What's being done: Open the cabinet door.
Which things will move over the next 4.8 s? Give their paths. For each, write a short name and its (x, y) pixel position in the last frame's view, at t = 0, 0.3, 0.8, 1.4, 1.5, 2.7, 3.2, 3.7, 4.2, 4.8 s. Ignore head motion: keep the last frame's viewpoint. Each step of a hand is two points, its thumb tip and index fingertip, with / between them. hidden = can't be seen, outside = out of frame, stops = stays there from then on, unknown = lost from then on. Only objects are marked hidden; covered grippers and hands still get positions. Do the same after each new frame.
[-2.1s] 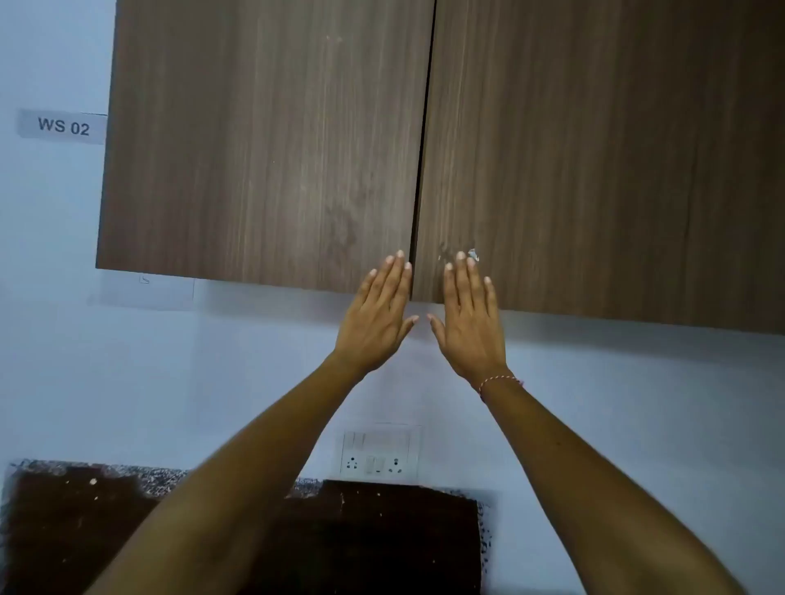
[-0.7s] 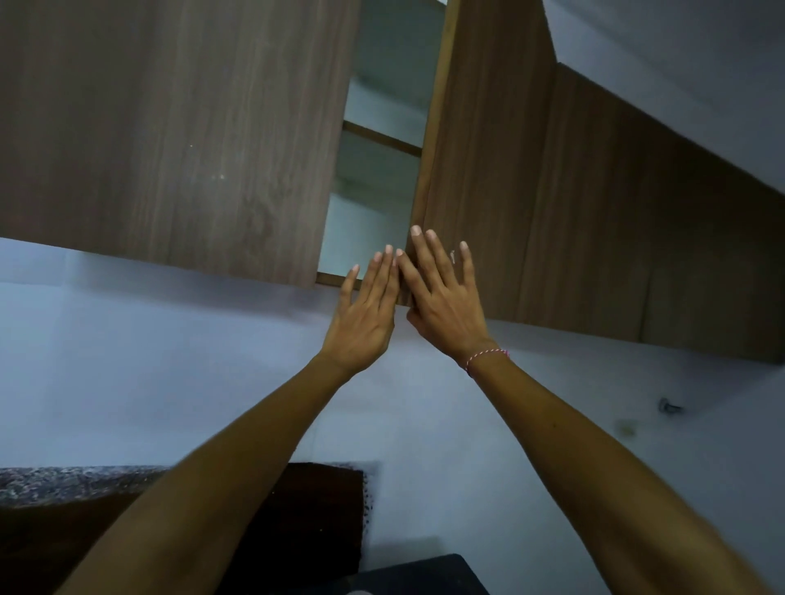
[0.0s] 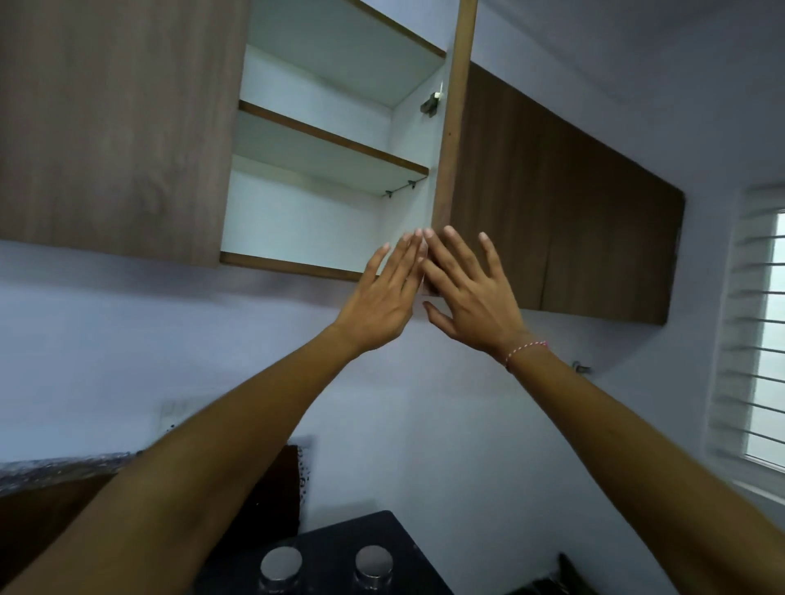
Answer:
wooden cabinet door: (453, 145) (495, 136) (536, 165) (521, 193) (521, 193) hidden hidden hidden hidden hidden
wooden cabinet door: (116, 125) (116, 125) (116, 125) (116, 125) (116, 125) (116, 125) (150, 136) (128, 101) (43, 47) outside
left hand: (404, 288)/(422, 240) (484, 305)/(507, 256) (564, 332)/(586, 290) (479, 335)/(495, 293) (432, 330)/(447, 287) (185, 281)/(184, 234) (194, 264)/(181, 217) (159, 237)/(119, 165) (39, 178)/outside outside
right hand: (421, 293)/(418, 242) (504, 313)/(508, 260) (621, 349)/(607, 294) (494, 351)/(494, 300) (449, 341)/(460, 292) (188, 252)/(223, 224) (218, 227)/(211, 225) (167, 194)/(155, 200) (40, 150)/(6, 148) outside

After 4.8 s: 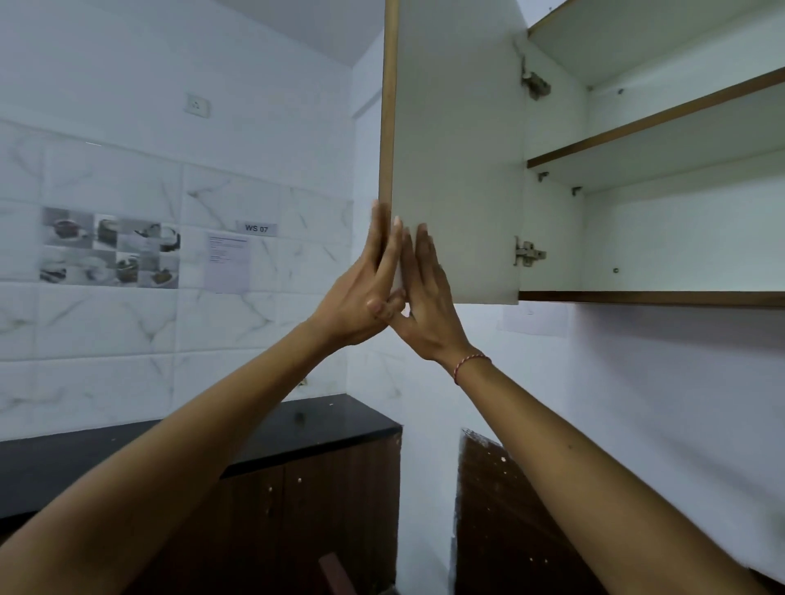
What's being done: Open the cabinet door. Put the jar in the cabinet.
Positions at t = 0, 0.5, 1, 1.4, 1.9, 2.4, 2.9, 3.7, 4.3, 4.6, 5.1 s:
wooden cabinet door: (454, 147) (386, 175) (379, 220) (435, 341) stops
labelled glass jar with steel lid: hidden hidden hidden outside outside outside outside outside outside (594, 560) (553, 402)
left hand: (414, 282)/(397, 211) (330, 336)/(334, 279) (346, 336)/(340, 281) (447, 415)/(441, 364) outside outside outside outside (615, 581)/outside (600, 550)/(634, 571) (564, 413)/(571, 402)
right hand: (372, 294)/(409, 227) (328, 325)/(349, 268) (336, 334)/(355, 278) (435, 420)/(448, 364) outside outside outside outside outside (600, 588)/(636, 542) (567, 423)/(596, 377)

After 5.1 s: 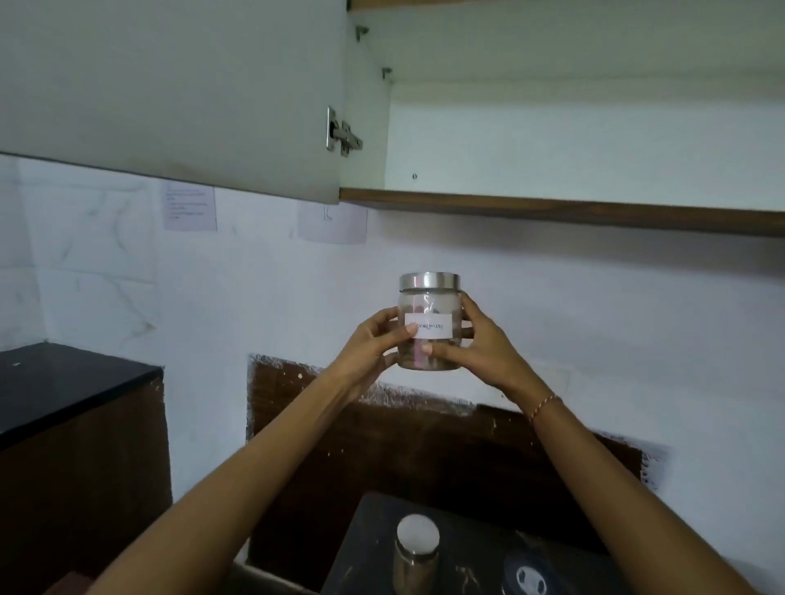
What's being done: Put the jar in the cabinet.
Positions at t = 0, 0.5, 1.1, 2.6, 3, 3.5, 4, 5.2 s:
labelled glass jar with steel lid: (429, 321) (403, 147) (388, 164) hidden hidden hidden hidden (392, 161)
labelled glass jar with steel lid: (416, 555) (416, 555) (416, 555) (416, 555) (416, 555) (409, 551) (427, 521) (455, 430)
left hand: (413, 329)/(418, 315) (391, 151)/(392, 154) (372, 176)/(385, 177) (398, 490)/(402, 452) (410, 555)/(407, 511) (399, 533)/(403, 523) (410, 470)/(439, 496) (442, 457)/(443, 419)
right hand: (422, 340)/(442, 286) (395, 164)/(422, 132) (384, 184)/(412, 162) (412, 491)/(428, 457) (416, 566)/(432, 522) (395, 550)/(424, 517) (440, 484)/(439, 468) (459, 455)/(470, 408)

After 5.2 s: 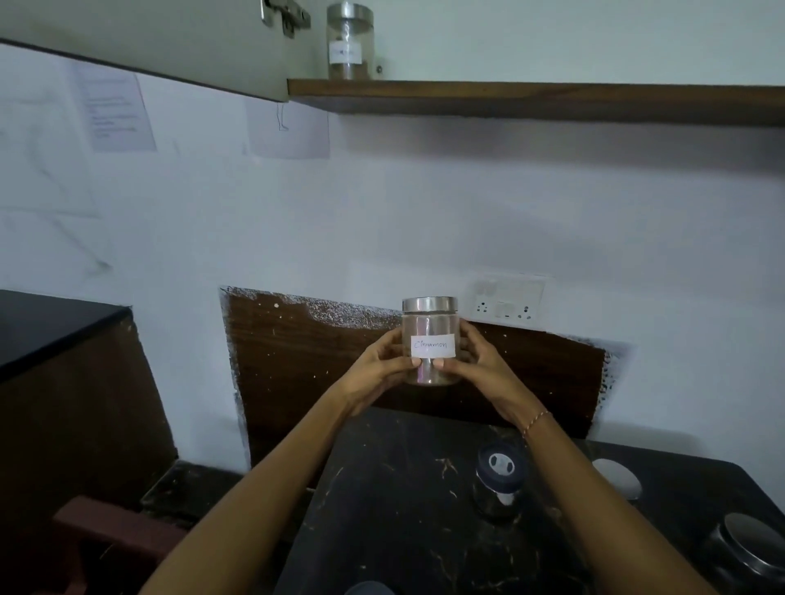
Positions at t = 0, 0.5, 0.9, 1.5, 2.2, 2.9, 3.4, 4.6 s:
labelled glass jar with steel lid: (430, 341) (424, 187) (413, 38) (401, 27) (395, 46) hidden hidden hidden
grey-lidded jar of tan spice: (368, 589) (368, 589) (368, 589) (368, 589) (368, 589) (368, 589) (368, 589) (420, 537)
left hand: (418, 367)/(418, 331) (406, 217)/(391, 181) (399, 75)/(385, 37) (374, 57)/(392, 47) (371, 69)/(380, 65) (424, 327)/(421, 295) (390, 555)/(394, 517) (393, 476)/(414, 491)
right hand: (434, 363)/(444, 319) (430, 210)/(453, 156) (415, 73)/(439, 16) (406, 64)/(422, 30) (410, 78)/(429, 47) (425, 295)/(434, 265) (379, 563)/(406, 511) (402, 549)/(437, 498)

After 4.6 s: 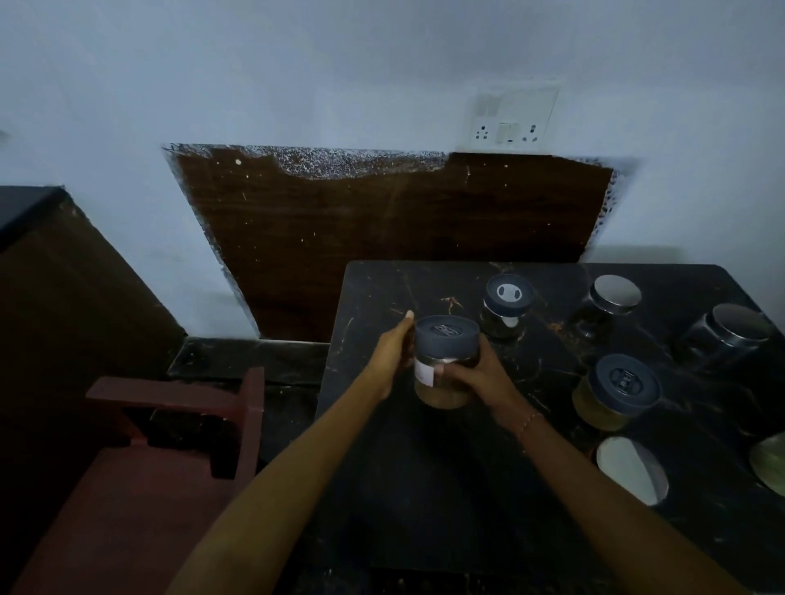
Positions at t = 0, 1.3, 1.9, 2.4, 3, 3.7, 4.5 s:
grey-lidded jar of tan spice: (445, 361) (452, 252) outside outside outside outside outside
left hand: (411, 314)/(433, 324) (432, 270)/(427, 248) outside outside outside outside (519, 261)/(512, 214)
right hand: (429, 372)/(454, 328) (452, 284)/(475, 239) outside outside outside outside (543, 246)/(566, 213)

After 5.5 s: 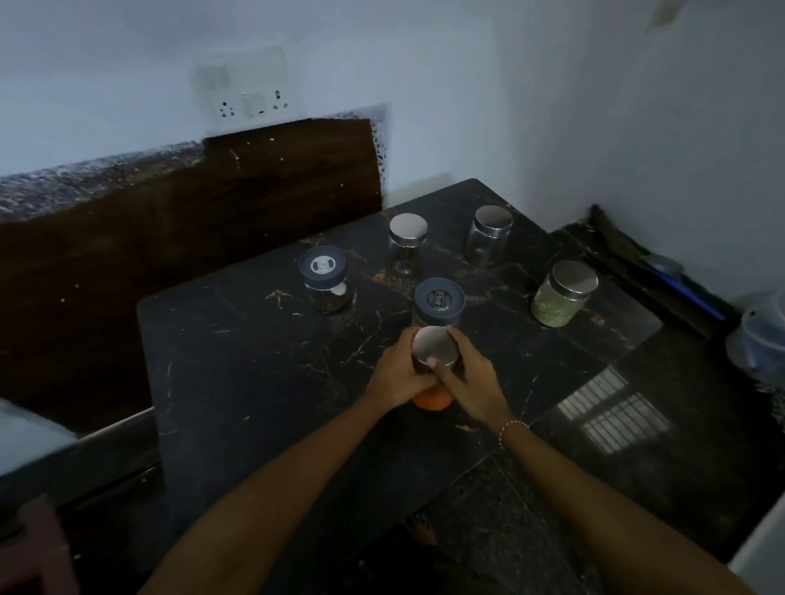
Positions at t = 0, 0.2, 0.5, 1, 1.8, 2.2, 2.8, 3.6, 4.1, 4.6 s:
steel-lidded jar of red chilli powder: (433, 367) (398, 345) (355, 334) (300, 300) (279, 260) (263, 221) outside outside outside outside
left hand: (446, 374)/(426, 330) (415, 340)/(388, 304) (358, 293)/(344, 297) (261, 276)/(295, 278) (244, 260)/(260, 249) (258, 248)/(240, 220) outside outside outside outside
right hand: (428, 359)/(447, 323) (403, 340)/(421, 303) (335, 349)/(365, 287) (295, 292)/(301, 272) (287, 297)/(288, 229) (281, 244)/(275, 186) outside outside outside outside

